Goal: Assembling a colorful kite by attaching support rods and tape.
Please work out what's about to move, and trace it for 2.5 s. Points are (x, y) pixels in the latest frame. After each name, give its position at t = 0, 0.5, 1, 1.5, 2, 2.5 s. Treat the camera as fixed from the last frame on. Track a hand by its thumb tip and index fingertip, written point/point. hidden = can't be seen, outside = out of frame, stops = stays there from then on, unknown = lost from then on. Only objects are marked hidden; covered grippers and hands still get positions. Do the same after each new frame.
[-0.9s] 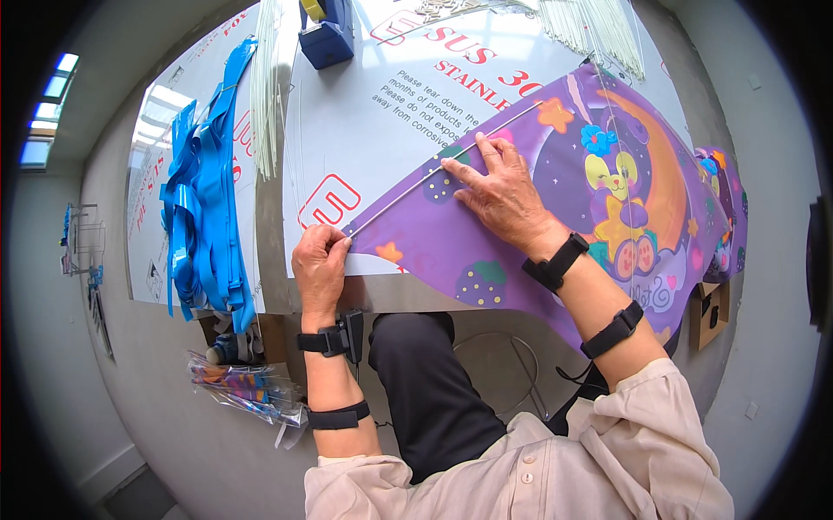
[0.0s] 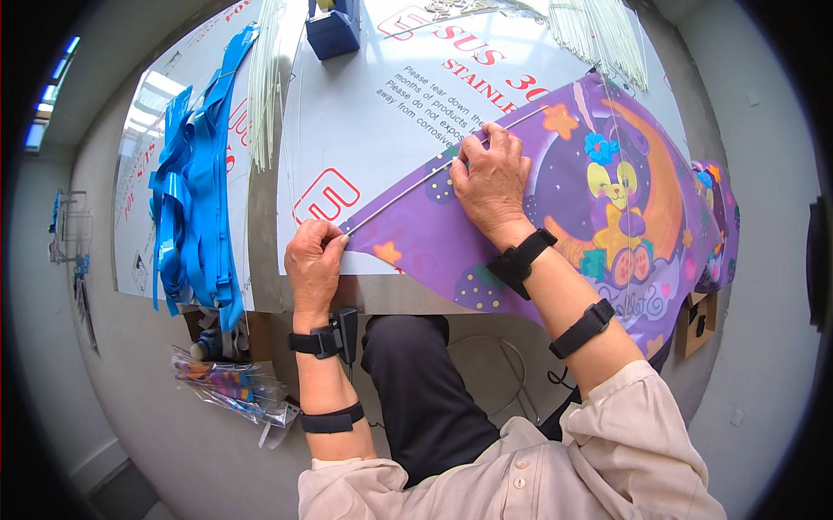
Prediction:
right hand: (459, 163)/(466, 151) (459, 163)/(467, 151) (460, 162)/(467, 148) (467, 179)/(468, 147) stops

